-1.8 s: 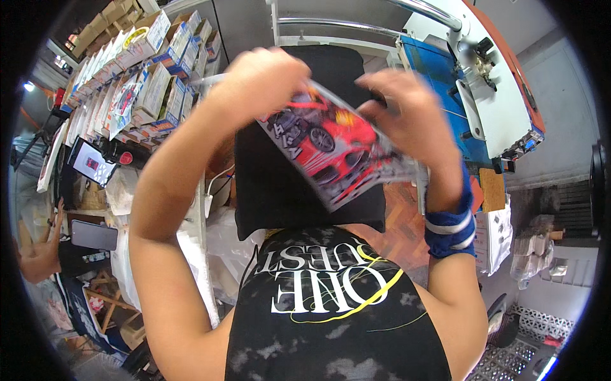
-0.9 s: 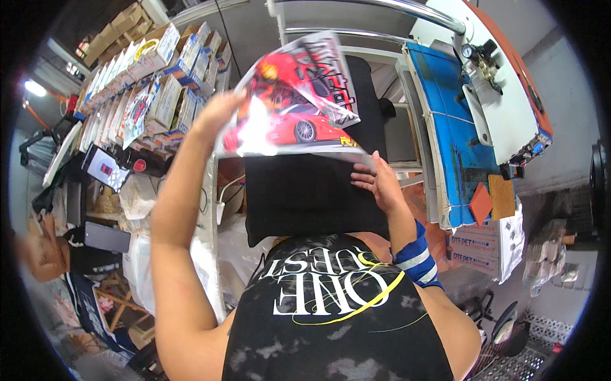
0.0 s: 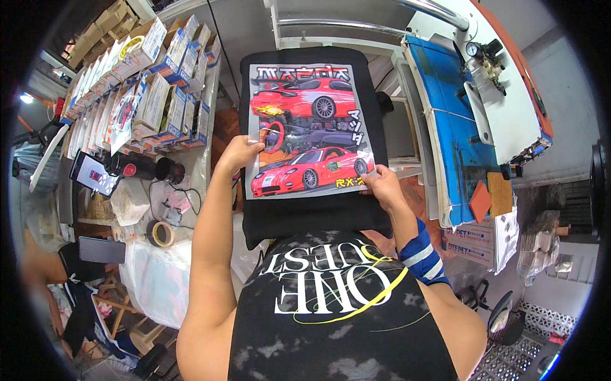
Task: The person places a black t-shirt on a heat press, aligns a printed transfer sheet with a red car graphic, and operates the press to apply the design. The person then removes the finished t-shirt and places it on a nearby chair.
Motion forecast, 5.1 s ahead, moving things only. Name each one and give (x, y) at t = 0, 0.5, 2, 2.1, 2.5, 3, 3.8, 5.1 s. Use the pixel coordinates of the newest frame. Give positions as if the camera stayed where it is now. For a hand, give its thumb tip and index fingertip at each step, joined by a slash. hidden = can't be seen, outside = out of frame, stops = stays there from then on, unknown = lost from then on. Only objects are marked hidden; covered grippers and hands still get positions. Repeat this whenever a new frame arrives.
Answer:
red car transfer sheet: (307, 130) (312, 132) (307, 136) (307, 136) (307, 135) (308, 136) (310, 136) (305, 146)
left hand: (259, 147)/(258, 147) (271, 175)/(267, 151) (266, 176)/(263, 153) (266, 176)/(263, 153) (266, 177)/(263, 153) (266, 177)/(263, 153) (269, 174)/(265, 154) (205, 101)/(213, 99)
right hand: (362, 173)/(364, 170) (353, 182)/(366, 160) (358, 173)/(365, 154) (358, 173)/(365, 154) (358, 172)/(364, 154) (358, 172)/(365, 153) (360, 168)/(366, 155) (395, 91)/(388, 87)

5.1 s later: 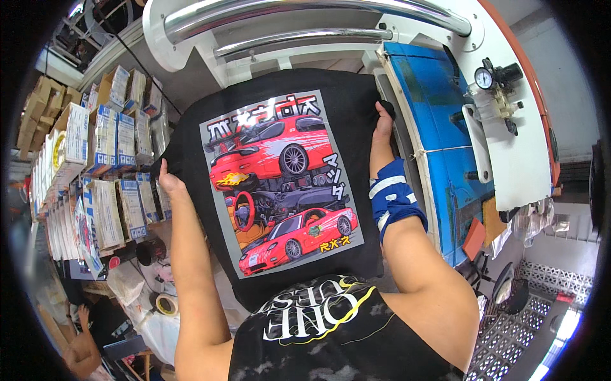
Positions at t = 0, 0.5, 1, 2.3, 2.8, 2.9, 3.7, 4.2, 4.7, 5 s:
left hand: (162, 158)/(170, 152) (172, 164)/(167, 163) (241, 243)/(234, 226) (176, 142)/(180, 138) (170, 143)/(173, 140) (170, 143)/(172, 141) (169, 147)/(171, 144) (181, 158)/(179, 154) (244, 254)/(239, 246) (245, 253)/(240, 244)
right hand: (374, 103)/(365, 98) (368, 109)/(361, 109) (332, 215)/(339, 189) (367, 99)/(359, 97) (371, 98)/(363, 98) (371, 97)/(364, 97) (364, 99)/(356, 98) (366, 104)/(357, 105) (346, 232)/(352, 220) (342, 231)/(351, 218)

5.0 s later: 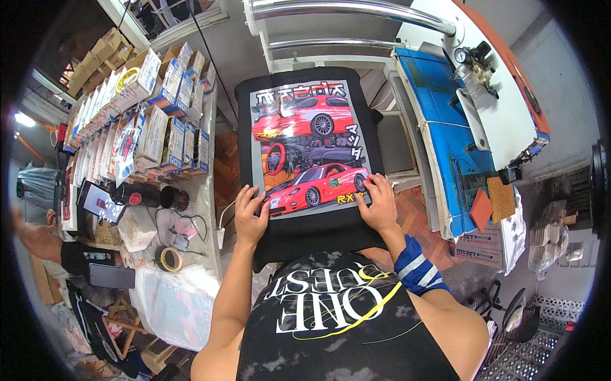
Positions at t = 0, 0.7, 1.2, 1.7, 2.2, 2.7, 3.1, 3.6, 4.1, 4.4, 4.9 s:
black t-shirt: (311, 160) (311, 160) (313, 168) (309, 168) (309, 171) (314, 180) (314, 180) (314, 180) (318, 170) (313, 169) (312, 166)
left hand: (267, 205)/(264, 195) (250, 186)/(246, 180) (224, 204)/(225, 196) (229, 210)/(227, 197) (227, 209)/(225, 198) (260, 214)/(261, 203) (259, 217)/(262, 205) (248, 209)/(244, 197) (221, 198)/(224, 195) (221, 202)/(221, 199) (223, 201)/(224, 200)
right hand: (358, 196)/(366, 184) (383, 173)/(385, 175) (398, 176)/(401, 170) (408, 177)/(410, 172) (406, 176)/(409, 171) (371, 203)/(374, 192) (369, 206)/(371, 194) (385, 189)/(389, 182) (401, 174)/(396, 171) (402, 175)/(401, 170) (409, 175)/(406, 172)

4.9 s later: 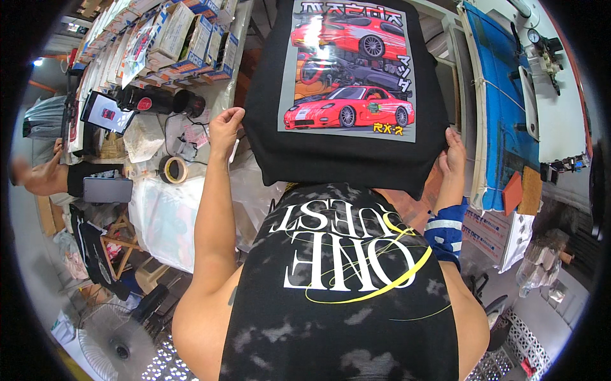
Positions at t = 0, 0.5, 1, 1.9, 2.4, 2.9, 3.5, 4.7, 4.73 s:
black t-shirt: (347, 90) (347, 96) (347, 96) (347, 96) (336, 94) (351, 96) (350, 95) (348, 87) (348, 87)
left hand: (242, 110)/(244, 109) (247, 111)/(247, 108) (286, 119)/(286, 111) (261, 69)/(269, 71) (247, 37)/(256, 35) (238, 37)/(243, 34) (241, 40)/(246, 40) (259, 71)/(258, 66) (262, 82)/(259, 74)
right hand: (447, 129)/(445, 125) (441, 131)/(442, 129) (400, 133)/(413, 123) (431, 88)/(420, 94) (444, 52)/(437, 46) (447, 58)/(441, 56) (453, 58)/(447, 55) (435, 79)/(437, 78) (430, 88)/(437, 84)

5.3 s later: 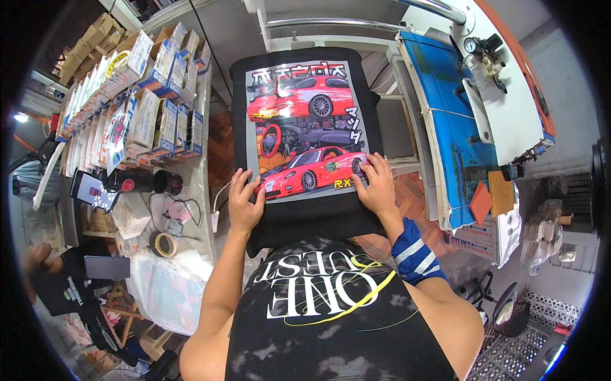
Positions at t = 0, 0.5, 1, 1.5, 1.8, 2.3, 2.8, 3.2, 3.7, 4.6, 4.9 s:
red car transfer sheet: (305, 129) (303, 129) (305, 129) (305, 129) (305, 129) (305, 129) (305, 129) (305, 129) (307, 129) (304, 127) (270, 127)
heat press head with blue platen: (477, 114) (477, 114) (477, 114) (477, 114) (477, 114) (477, 114) (477, 114) (477, 114) (476, 113) (428, 129) (377, 138)
left hand: (262, 191)/(258, 180) (264, 189)/(259, 181) (222, 111)/(238, 110) (203, 105)/(211, 102) (216, 96)/(210, 97) (226, 72)/(227, 74) (228, 66)/(226, 65) (211, 173)/(213, 174) (267, 202)/(260, 185) (268, 192)/(263, 179) (252, 180)/(248, 174)
right hand: (355, 177)/(362, 164) (358, 173)/(364, 165) (381, 95)/(366, 94) (390, 88)/(390, 83) (382, 87)/(386, 86) (356, 57)/(359, 59) (365, 52)/(367, 54) (416, 135)/(418, 133) (497, 154)/(510, 162) (440, 162)/(459, 158) (389, 174)/(462, 148)

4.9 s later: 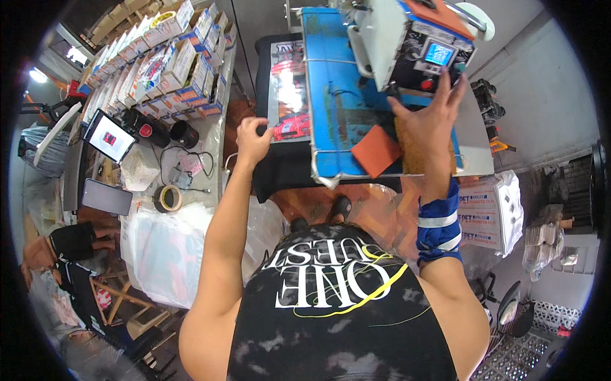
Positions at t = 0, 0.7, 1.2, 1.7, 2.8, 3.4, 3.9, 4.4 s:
heat press head with blue platen: (382, 76) (330, 87) (318, 111) (308, 101) (285, 86) (280, 90) (283, 91) (285, 92)
dark smartphone: (107, 197) (107, 197) (107, 197) (107, 197) (85, 194) (94, 194) (89, 198) (92, 199)
left hand: (269, 130)/(266, 125) (275, 262)/(275, 263) (311, 291)/(310, 293) (291, 289)/(292, 289) (104, 178)/(88, 200) (104, 189)/(90, 199) (101, 179)/(73, 195) (104, 189)/(79, 203)
right hand: (393, 98)/(445, 66) (331, 97)/(377, 55) (326, 131)/(329, 110) (281, 135)/(294, 113) (294, 121)/(312, 116) stops

